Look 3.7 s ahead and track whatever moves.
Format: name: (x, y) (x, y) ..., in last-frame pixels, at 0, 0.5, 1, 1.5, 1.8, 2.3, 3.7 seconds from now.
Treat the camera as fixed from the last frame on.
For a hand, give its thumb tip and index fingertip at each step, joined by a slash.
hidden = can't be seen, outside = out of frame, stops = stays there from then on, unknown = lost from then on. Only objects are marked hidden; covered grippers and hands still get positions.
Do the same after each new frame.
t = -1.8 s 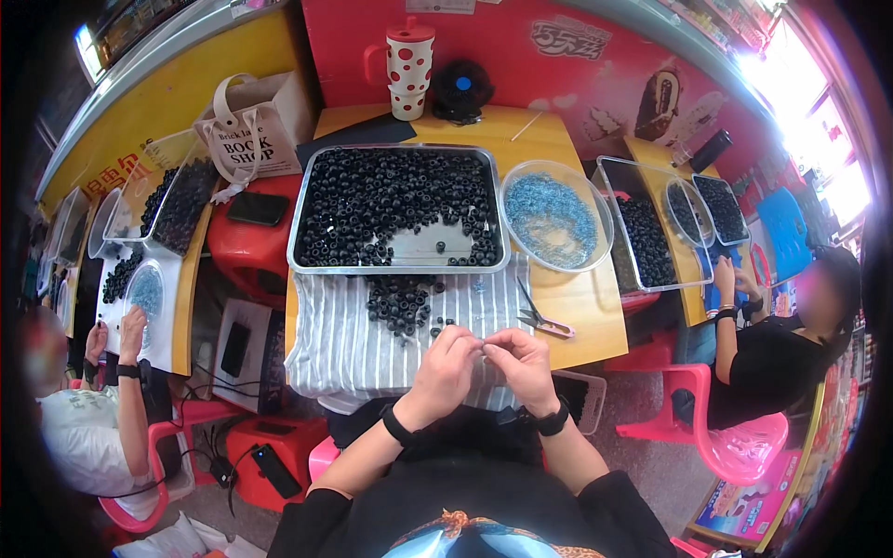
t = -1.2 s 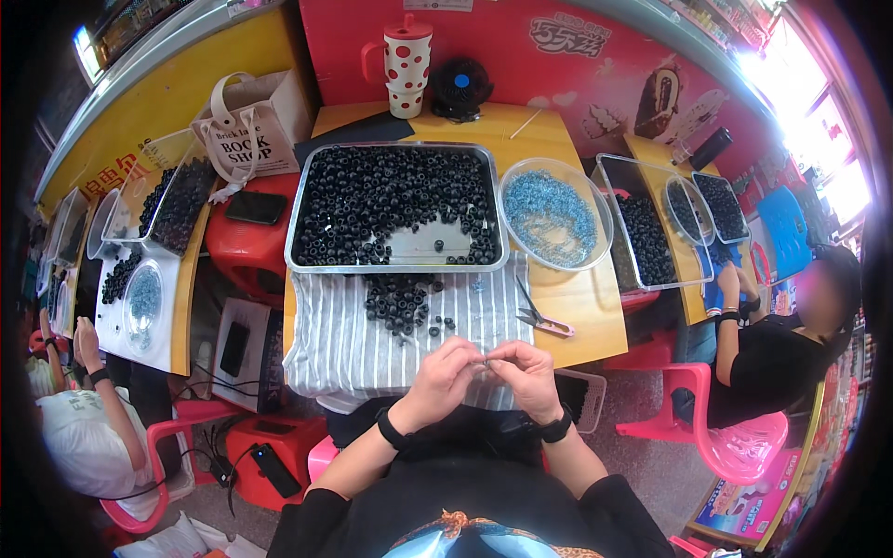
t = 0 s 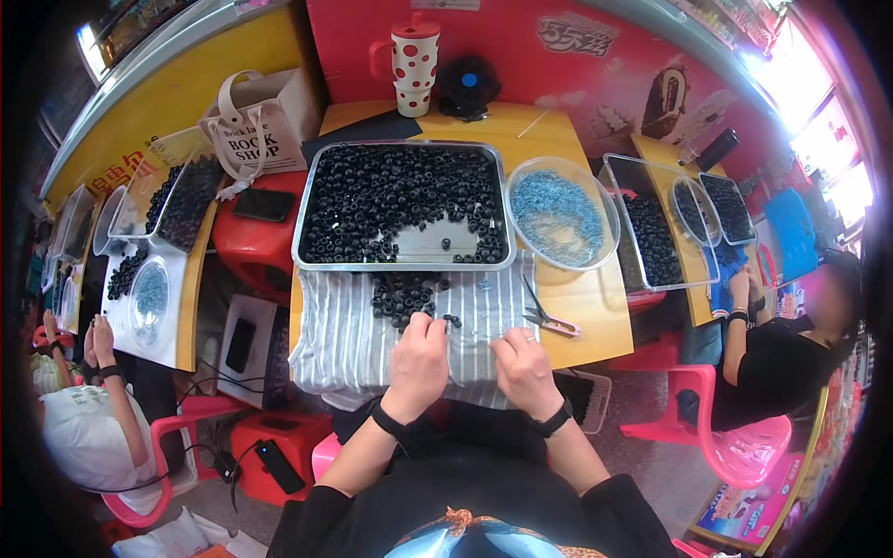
small black ring core: (430, 317) (459, 351) (456, 350) (439, 343) (439, 344) (444, 346) (515, 340)
left hand: (444, 339)/(443, 324) (451, 352)/(466, 343) (445, 353)/(459, 339) (432, 344)/(442, 332) (431, 345)/(442, 335) (435, 346)/(446, 335) (455, 366)/(467, 340)
right hand: (503, 356)/(496, 347) (470, 357)/(470, 353) (470, 348)/(471, 346) (478, 351)/(478, 348) (489, 347)/(487, 343) (464, 357)/(465, 352) (522, 347)/(524, 333)

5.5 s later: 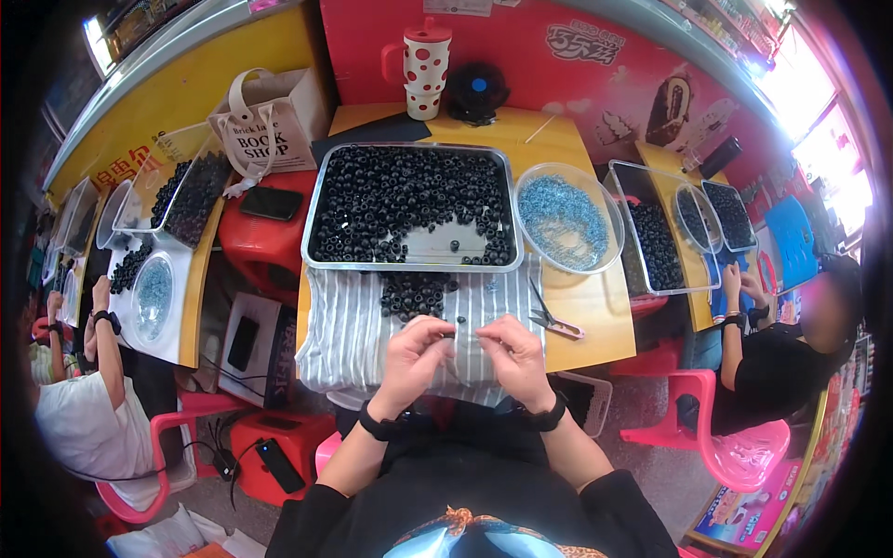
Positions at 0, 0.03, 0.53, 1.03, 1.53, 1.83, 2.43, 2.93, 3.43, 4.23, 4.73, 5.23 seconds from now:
small black ring core: (449, 335) (453, 338) (461, 349) (448, 348) (447, 343) (450, 345) (453, 347) (457, 365) (470, 363) hidden hidden hidden
small black ring core: hidden hidden hidden hidden hidden hidden hidden hidden hidden (414, 320) (429, 335) (452, 343)
bundle of thin wires: hidden hidden hidden hidden hidden hidden hidden hidden hidden (442, 360) (447, 368) (452, 376)
left hand: (445, 343)/(452, 332) (449, 345)/(457, 335) (455, 355)/(460, 340) (439, 350)/(445, 334) (438, 345)/(443, 334) (441, 348)/(446, 337) (444, 351)/(448, 339) (448, 361)/(461, 328) (458, 366)/(469, 337) (413, 327)/(412, 314) (432, 344)/(426, 332) (442, 346)/(451, 332)
right hand: (484, 341)/(479, 335) (483, 341)/(478, 334) (471, 355)/(467, 348) (478, 334)/(476, 325) (474, 337)/(471, 331) (464, 353)/(465, 344) (460, 357)/(462, 350) (460, 376)/(449, 356) (473, 371)/(472, 357) (488, 348)/(489, 334) (459, 350)/(461, 346) (509, 337)/(511, 331)

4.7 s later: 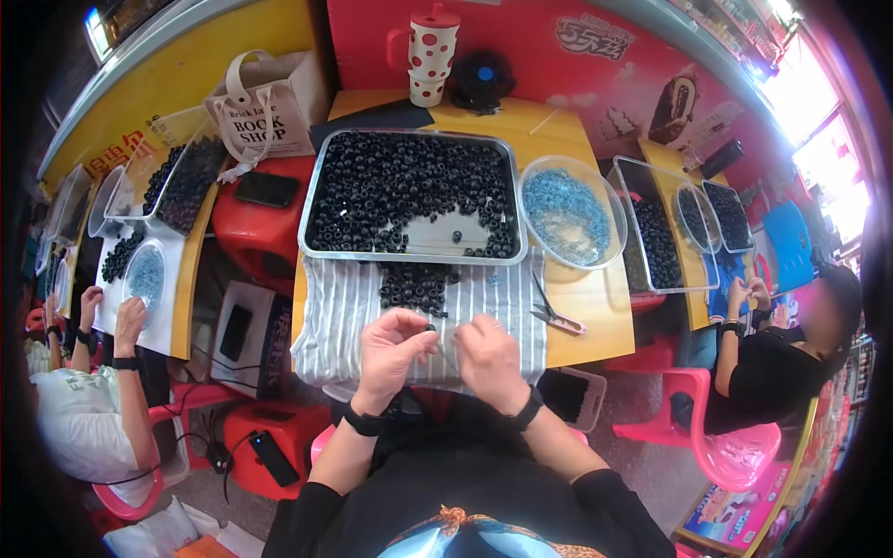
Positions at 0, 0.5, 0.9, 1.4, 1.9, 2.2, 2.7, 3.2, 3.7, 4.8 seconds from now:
small black ring core: (430, 328) (453, 336) (453, 342) (449, 340) (449, 336) (452, 338) stops
left hand: (433, 337)/(426, 325) (443, 339)/(452, 324) (443, 345)/(451, 334) stops
right hand: (460, 343)/(461, 339) (510, 330)/(512, 324) (457, 356)/(463, 351) (482, 335)/(484, 328) (468, 347)/(468, 343) (462, 346)/(463, 341) (463, 349)/(463, 341) (461, 352)/(462, 345) (458, 355)/(462, 349) (469, 351)/(474, 347)

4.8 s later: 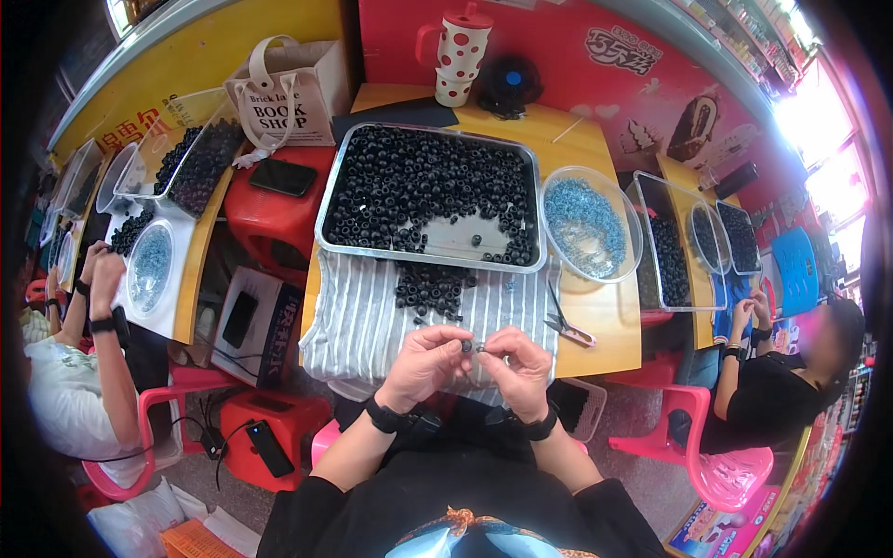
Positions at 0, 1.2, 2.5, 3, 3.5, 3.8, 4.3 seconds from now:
small black ring core: (466, 346) (467, 351) (479, 364) hidden hidden hidden hidden
small black ring core: hidden hidden hidden hidden (423, 312) (424, 311) (468, 334)
bundle of thin wires: hidden hidden hidden (453, 353) (447, 349) (452, 356) (462, 370)
left hand: (453, 343)/(467, 335) (459, 350)/(470, 331) (466, 363)/(479, 334) (430, 334)/(432, 328) (422, 321)/(420, 307) (426, 318)/(424, 306) (456, 334)/(469, 321)
right hand: (482, 356)/(487, 352) (474, 360)/(477, 356) (481, 377)/(482, 361) (677, 276)/(685, 265) (492, 340)/(493, 327) (455, 321)/(459, 313) (520, 327)/(523, 321)

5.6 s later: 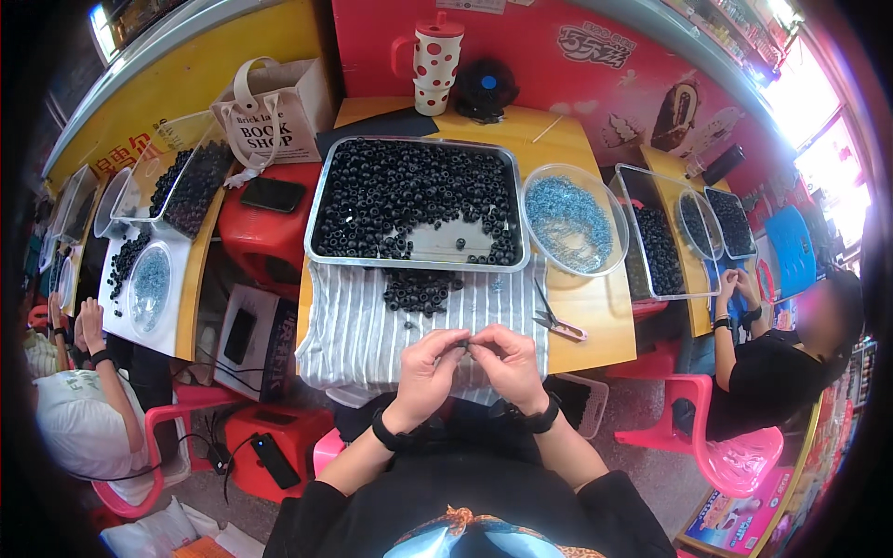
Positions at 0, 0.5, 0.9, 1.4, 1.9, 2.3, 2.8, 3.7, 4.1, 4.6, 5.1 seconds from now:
small black ring core: (465, 343) (463, 345) (462, 347) (448, 338) (447, 335) (452, 345) (451, 350) (447, 344) (449, 342) stops
left hand: (460, 350)/(467, 334) (456, 351)/(465, 334) (454, 353)/(464, 335) (445, 346)/(448, 329) (437, 340)/(447, 326) (444, 351)/(452, 335) (441, 356)/(448, 338) (438, 345)/(445, 333) (439, 344)/(447, 331) (441, 348)/(449, 335) (443, 351)/(450, 336)
right hand: (475, 347)/(472, 344) (475, 346)/(472, 345) (479, 348)/(474, 344) (493, 325)/(493, 322) (473, 327)/(478, 324) (458, 349)/(462, 346) (470, 336)/(477, 334) (501, 336)/(503, 330) (488, 343)/(489, 336) (456, 357)/(461, 350) (455, 358)/(461, 352)

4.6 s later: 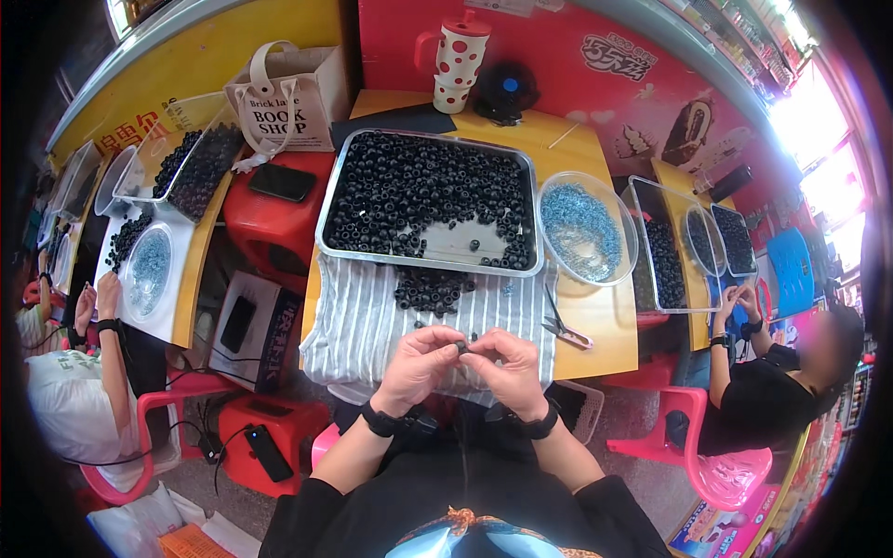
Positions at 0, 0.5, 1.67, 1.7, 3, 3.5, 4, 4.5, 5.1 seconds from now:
small black ring core: (462, 346) (464, 348) (471, 356) (483, 355) hidden hidden hidden hidden hidden
right hand: (465, 359)/(471, 352) (464, 360)/(471, 354) (477, 366)/(480, 352) (489, 365)/(493, 351) (527, 314)/(525, 305) (522, 318)/(524, 315) (485, 352)/(482, 337) (512, 346)/(514, 344) (518, 331)/(519, 328)

